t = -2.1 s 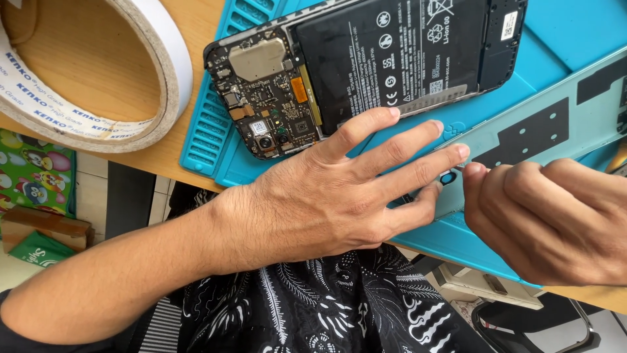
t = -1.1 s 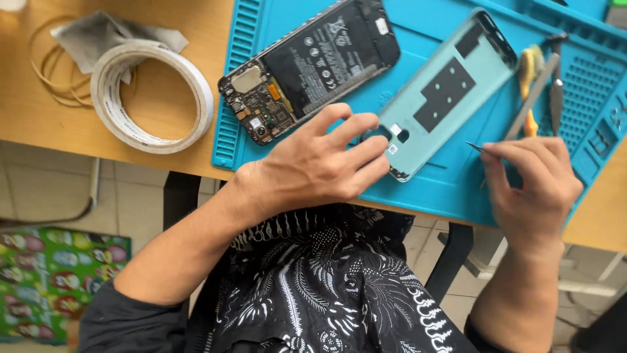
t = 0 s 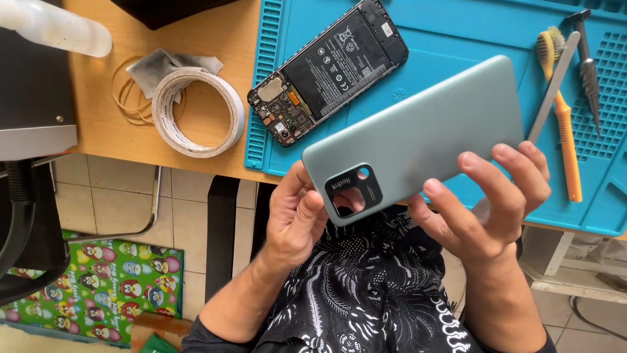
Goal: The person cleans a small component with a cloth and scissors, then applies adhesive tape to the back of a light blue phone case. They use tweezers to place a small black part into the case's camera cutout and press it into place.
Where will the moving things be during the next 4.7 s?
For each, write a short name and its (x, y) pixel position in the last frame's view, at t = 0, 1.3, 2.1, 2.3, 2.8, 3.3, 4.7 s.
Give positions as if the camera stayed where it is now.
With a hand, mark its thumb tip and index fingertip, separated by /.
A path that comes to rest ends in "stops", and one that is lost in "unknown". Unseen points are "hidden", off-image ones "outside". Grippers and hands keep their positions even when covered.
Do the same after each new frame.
light blue phone back cover: (416, 137) (438, 111) (417, 108) stops
black camera lens cover with white tape: (353, 190) (366, 157) (376, 272) (387, 292) (403, 321) (392, 310) (475, 191)
silver metal tweezers: (552, 93) (552, 93) (552, 93) (552, 93) (552, 93) (552, 93) (549, 257)
left hand: (314, 197)/(334, 169) (379, 172)/(376, 124) (367, 288)/(372, 300) (380, 305)/(381, 317) (398, 335)/(406, 323) (393, 319)/(390, 309) (474, 200)/(477, 183)
right hand: (420, 191)/(430, 188) (426, 131)/(411, 140) (422, 285)/(397, 249) (405, 299)/(395, 291) (427, 344)/(402, 307) (400, 324)/(406, 310) (539, 259)/(530, 239)

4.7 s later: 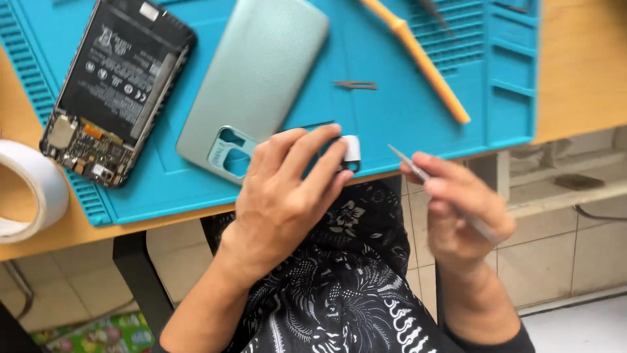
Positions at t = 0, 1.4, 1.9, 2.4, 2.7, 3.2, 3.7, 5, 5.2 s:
black camera lens cover with white tape: (345, 153) (344, 139) (349, 133) (351, 136) (345, 140) (335, 149) (329, 161) (297, 152) (295, 146)
small scalpel blade: (356, 85) (356, 85) (356, 85) (356, 85) (356, 85) (356, 85) (356, 85) (360, 98) (355, 148)
silver metal tweezers: (451, 198) (413, 238) (433, 226) (426, 227) (423, 206) (467, 194) (455, 81) (392, 67) (392, 67)
left hand: (350, 163)/(343, 144) (344, 149)/(341, 135) (348, 136)/(347, 148) (349, 137)/(350, 138) (347, 159)/(340, 145) (336, 140)/(337, 123) (328, 154)/(325, 144) (307, 149)/(292, 147) (279, 146)/(288, 141)
right hand: (438, 204)/(427, 184) (382, 211)/(382, 200) (407, 205)/(400, 189) (394, 199)/(385, 184) (409, 203)/(397, 186) (432, 180)/(417, 168) (462, 80)/(461, 54) (368, 89)/(363, 81) (358, 138)/(356, 139)

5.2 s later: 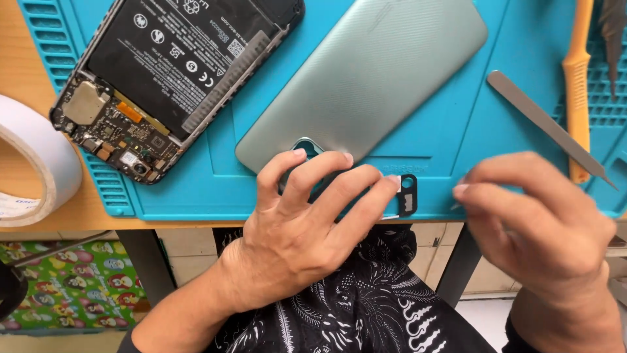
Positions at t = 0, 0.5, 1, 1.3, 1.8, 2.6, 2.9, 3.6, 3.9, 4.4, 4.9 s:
black camera lens cover with white tape: (400, 196) (391, 182) (388, 178) stops
small scalpel blade: (458, 204) (408, 200) (399, 189) (398, 189) (397, 189) (400, 187) (402, 186) (407, 184) (407, 184) (401, 188) (398, 187)
left hand: (380, 191)/(388, 183) (373, 191)/(371, 193) (363, 187)/(367, 196) (364, 188)/(366, 197) (361, 188)/(367, 197) (358, 192)/(369, 197) (363, 190)/(368, 198) stops
right hand: (470, 197)/(463, 193) (425, 206)/(430, 194) (415, 202)/(416, 188) (415, 202)/(415, 187) (420, 197)/(413, 186) (424, 187)/(415, 186) (427, 185)/(419, 183) (431, 184)/(426, 185) (430, 182)/(426, 185) (424, 191)/(417, 186) (421, 193)/(415, 186)

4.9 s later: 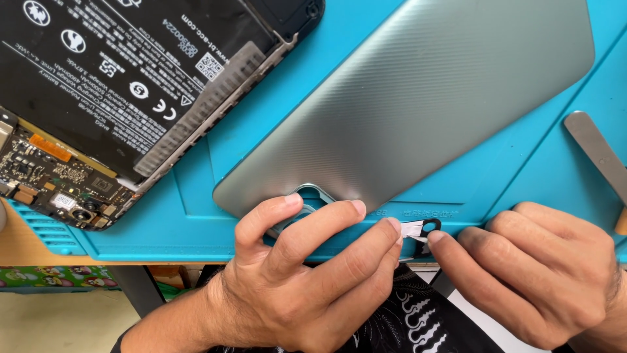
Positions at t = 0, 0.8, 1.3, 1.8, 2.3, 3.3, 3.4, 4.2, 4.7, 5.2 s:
black camera lens cover with white tape: (416, 238) (419, 239) (431, 266) outside outside outside outside outside outside outside
small scalpel blade: (421, 238) (430, 236) (471, 225) (515, 213) stops
silver metal tweezers: (615, 175) (615, 175) (615, 175) (621, 154) outside outside outside outside outside outside
left hand: (386, 256)/(385, 259) (387, 255)/(390, 254) (410, 265)/(417, 227) outside outside outside outside outside outside outside
right hand: (449, 249)/(441, 236) (462, 250)/(449, 236) (509, 204)/(494, 207) outside outside outside outside outside outside outside

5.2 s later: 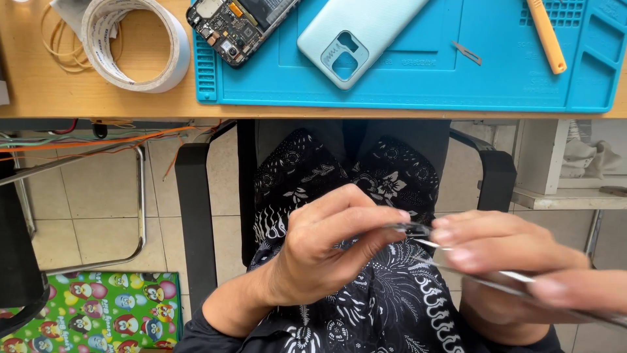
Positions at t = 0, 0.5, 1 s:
black camera lens cover with white tape: (409, 229) (396, 212) (395, 194)
silver metal tweezers: (534, 292) (507, 31) (520, 40)
left hand: (399, 230)/(405, 213) (376, 217)/(384, 201) (376, 210)/(391, 200)
right hand: (504, 282)/(468, 269) (531, 61)/(541, 45) (408, 205)/(409, 221)

